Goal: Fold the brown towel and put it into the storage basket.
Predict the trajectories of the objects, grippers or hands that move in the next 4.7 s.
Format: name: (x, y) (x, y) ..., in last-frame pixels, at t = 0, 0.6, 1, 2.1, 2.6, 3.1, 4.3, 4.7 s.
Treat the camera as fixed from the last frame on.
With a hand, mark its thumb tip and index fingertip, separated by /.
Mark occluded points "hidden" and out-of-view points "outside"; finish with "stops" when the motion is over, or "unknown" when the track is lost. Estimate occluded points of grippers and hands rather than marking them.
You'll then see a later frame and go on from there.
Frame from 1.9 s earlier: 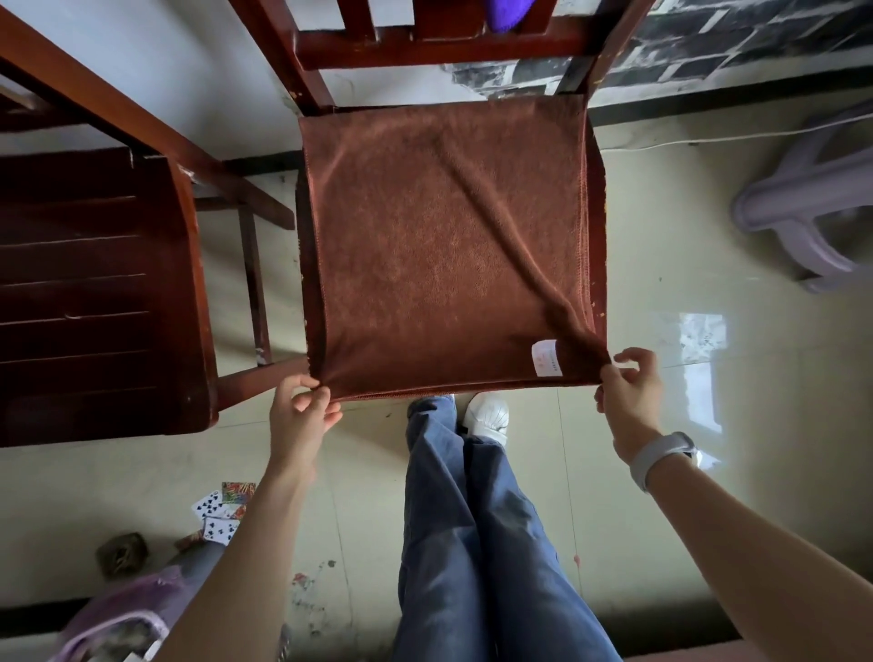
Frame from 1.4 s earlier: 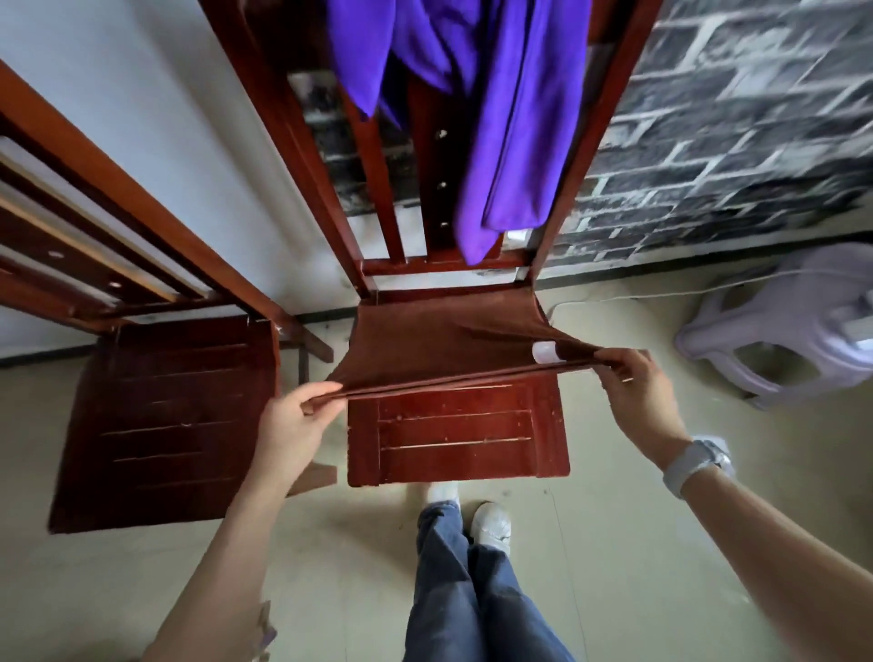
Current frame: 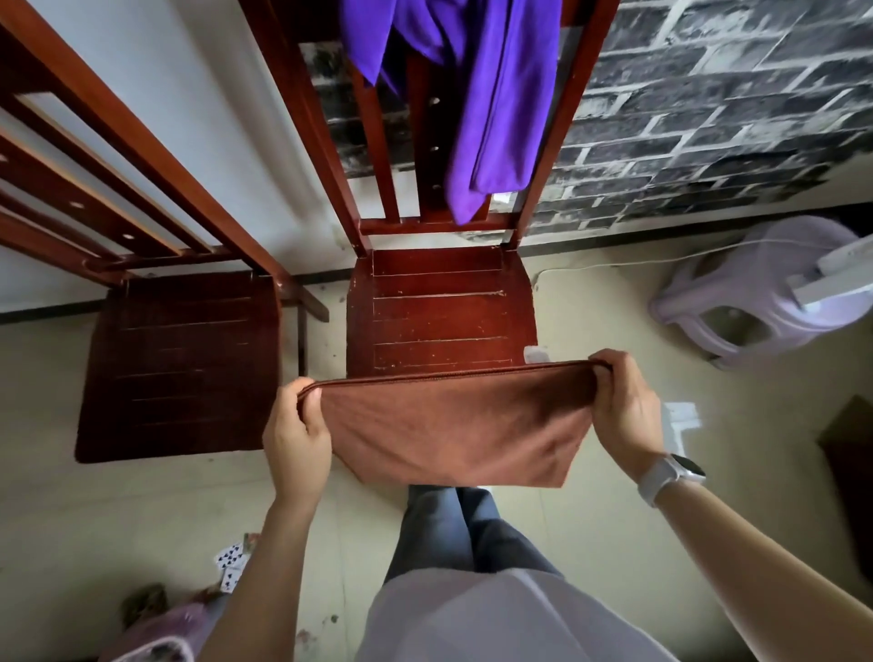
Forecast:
brown towel: (454, 426) (437, 339) (436, 323) (441, 358) (442, 365) stops
left hand: (311, 392)/(308, 383) (339, 265)/(341, 258) (341, 253)/(343, 248) (359, 399)/(359, 404) (352, 413)/(362, 414) (411, 373)/(407, 348) (405, 356)/(389, 329) (424, 379)/(409, 357)
right hand: (601, 366)/(592, 360) (532, 254)/(526, 252) (529, 244)/(527, 244) (529, 392)/(528, 393) (535, 404)/(527, 403) (470, 369)/(464, 352) (508, 335)/(509, 316) (525, 355)/(528, 356)

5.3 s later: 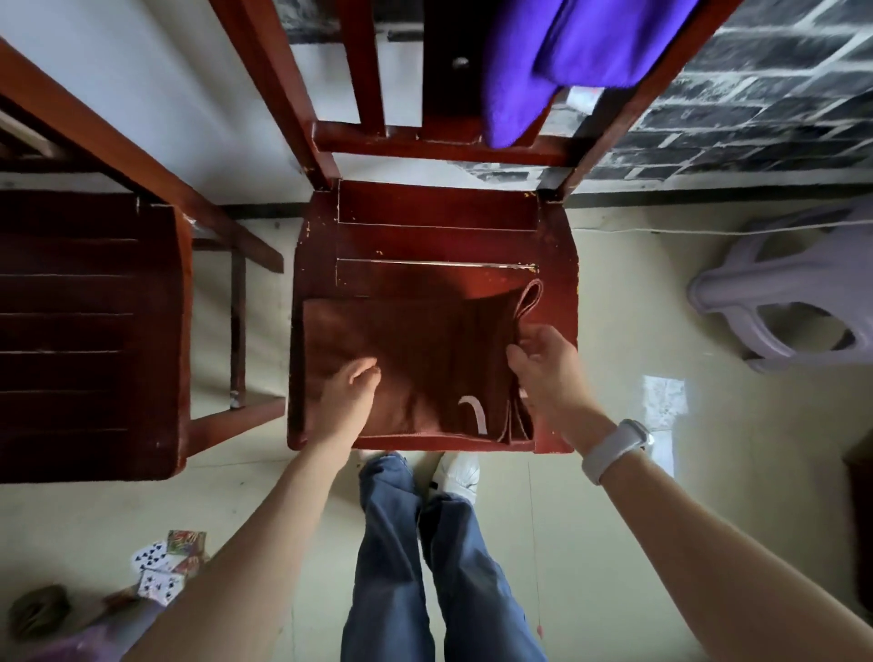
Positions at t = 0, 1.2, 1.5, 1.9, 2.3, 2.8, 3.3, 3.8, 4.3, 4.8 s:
brown towel: (420, 364) (359, 371) (356, 366) (370, 367) (437, 346) (441, 347) (437, 344) (437, 344) (440, 345) (461, 349)
left hand: (374, 367)/(380, 357) (304, 393)/(296, 396) (319, 376)/(312, 335) (343, 368)/(338, 320) (372, 333)/(368, 333) (405, 277)/(402, 282) (382, 274)/(387, 259) (419, 334)/(413, 287) (383, 314)/(363, 303) (401, 307)/(391, 301)
right hand: (508, 344)/(509, 328) (348, 306)/(361, 290) (378, 353)/(370, 333) (416, 434)/(406, 414) (475, 368)/(469, 347) (414, 423)/(416, 350) (429, 376)/(428, 350) (448, 347)/(453, 302) (496, 342)/(510, 342) (526, 352)/(532, 352)

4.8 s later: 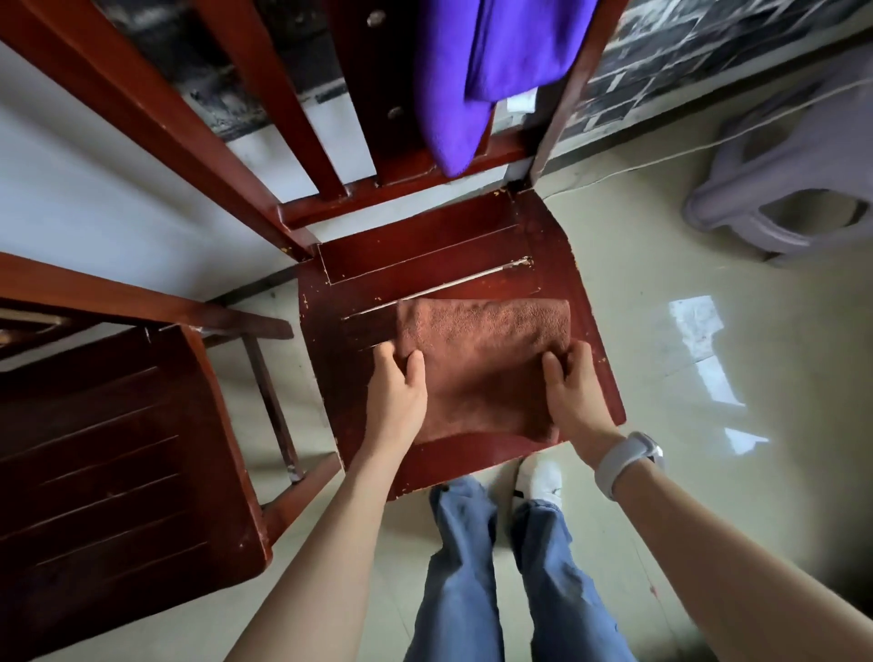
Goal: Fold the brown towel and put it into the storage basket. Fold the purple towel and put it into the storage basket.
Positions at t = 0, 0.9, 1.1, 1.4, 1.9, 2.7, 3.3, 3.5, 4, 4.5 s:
brown towel: (484, 369) hidden hidden hidden outside outside outside outside outside hidden

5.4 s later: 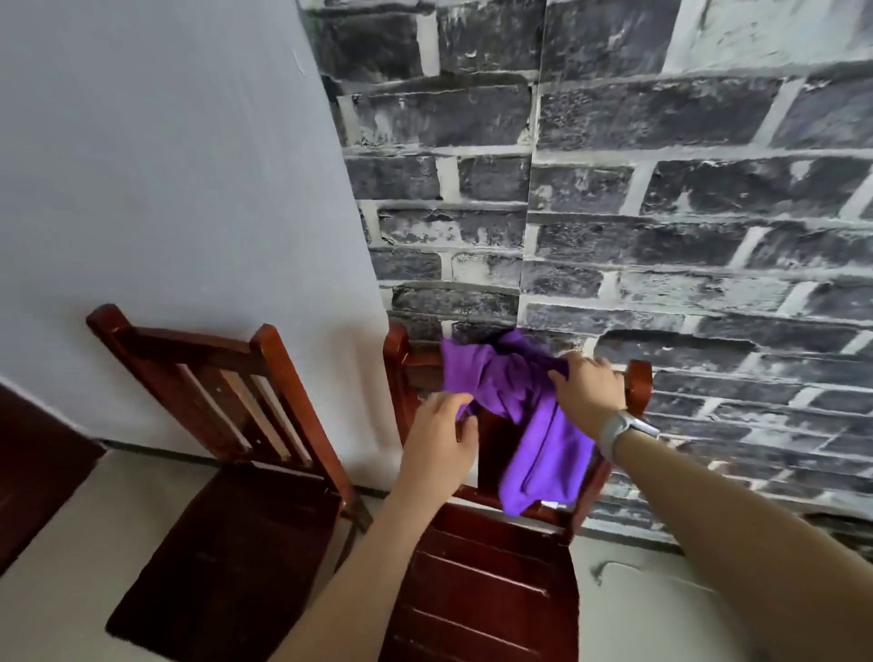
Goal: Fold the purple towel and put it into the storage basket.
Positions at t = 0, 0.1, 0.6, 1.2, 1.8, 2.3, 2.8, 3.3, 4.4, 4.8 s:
purple towel: (529, 410) (536, 409) (684, 429) (716, 532) (689, 507) (685, 542) (610, 503) (569, 576) outside (461, 642)
left hand: (473, 414)/(469, 398) (479, 399)/(477, 386) (737, 311)/(745, 296) (867, 378)/outside (700, 385)/(697, 356) (723, 425)/(722, 423) (518, 402)/(531, 396) (443, 437)/(462, 429) (344, 645)/(350, 629) (389, 537)/(388, 536)
right hand: (554, 369)/(567, 360) (569, 372)/(575, 362) (785, 312)/(822, 280) outside (781, 465)/(783, 461) (841, 602)/(864, 632) (868, 597)/(857, 540) outside/(760, 636) outside (590, 621)/(594, 622)

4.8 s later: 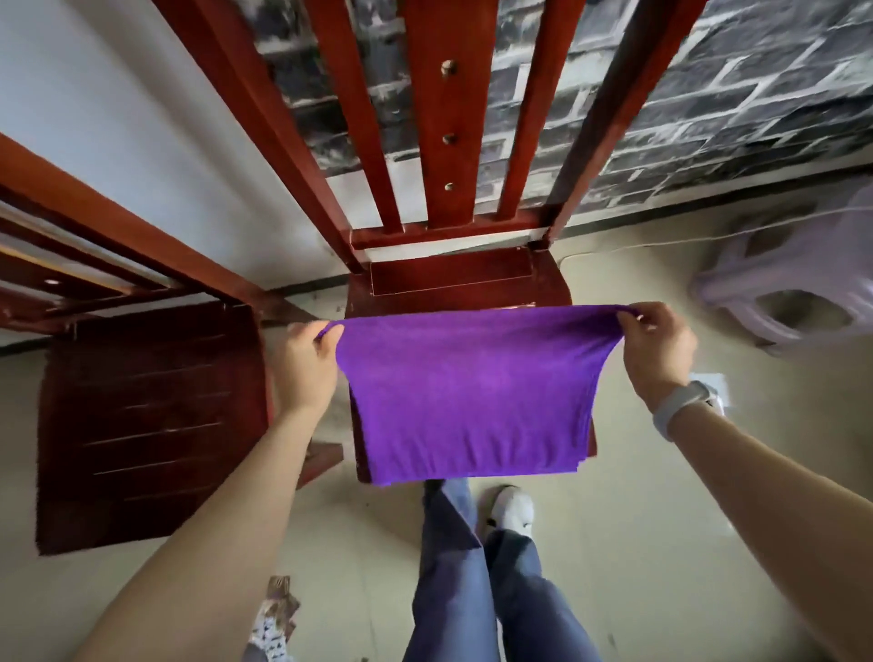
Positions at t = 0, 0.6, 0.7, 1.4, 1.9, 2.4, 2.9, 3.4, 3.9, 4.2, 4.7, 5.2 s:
purple towel: (471, 393) (460, 357) (460, 357) (461, 346) (467, 365) (468, 372) (468, 373) (490, 355) (546, 397) (564, 448) (531, 519) (469, 385)
left hand: (334, 326)/(332, 326) (351, 317)/(344, 313) (357, 351)/(351, 347) (372, 421)/(363, 428) (366, 467)/(366, 464) (377, 479)/(379, 478) (353, 454)/(357, 463) (336, 401)/(337, 372) (320, 381)/(327, 366) (329, 442)/(337, 429) (301, 490)/(305, 477) (330, 302)/(331, 301)
right hand: (623, 311)/(623, 310) (561, 309)/(563, 298) (560, 348)/(560, 341) (560, 423)/(569, 423) (584, 452)/(581, 452) (568, 468)/(565, 466) (596, 444)/(593, 454) (675, 363)/(669, 352) (836, 333)/(813, 328) outside/(826, 395) (781, 455)/(743, 427) (596, 277)/(590, 279)

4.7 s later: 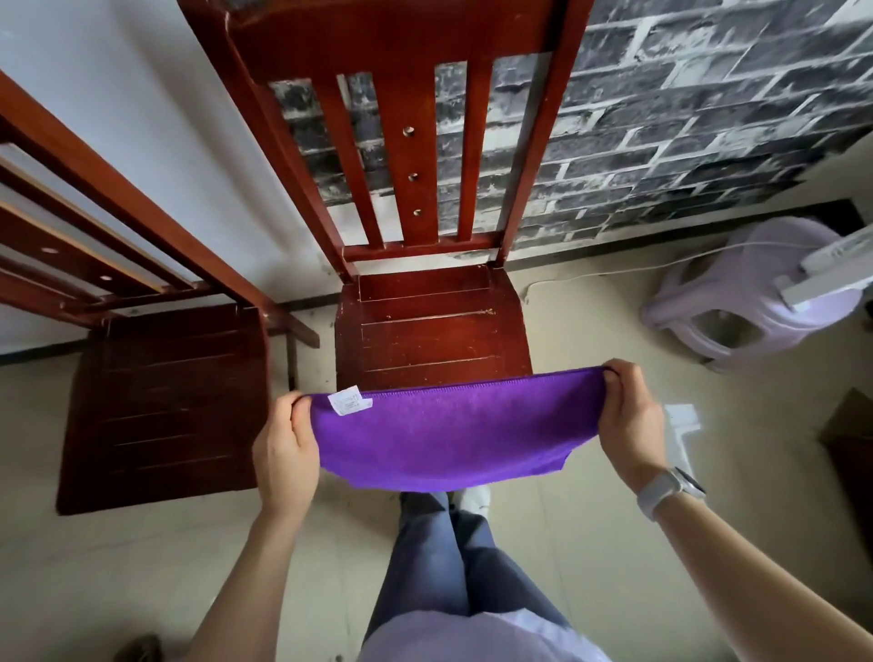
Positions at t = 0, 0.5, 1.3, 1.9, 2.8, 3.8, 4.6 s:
purple towel: (457, 430) (432, 366) (426, 340) (430, 364) (433, 381) stops
left hand: (296, 401)/(299, 398) (323, 296)/(325, 297) (330, 263)/(330, 258) (333, 351)/(336, 346) (346, 437)/(349, 435) (406, 377)/(395, 347) (401, 411)/(389, 381)
right hand: (613, 375)/(601, 366) (527, 281)/(524, 284) (519, 251)/(513, 240) (526, 338)/(523, 336) (533, 420)/(524, 419) (456, 371)/(456, 345) (516, 373)/(515, 381)

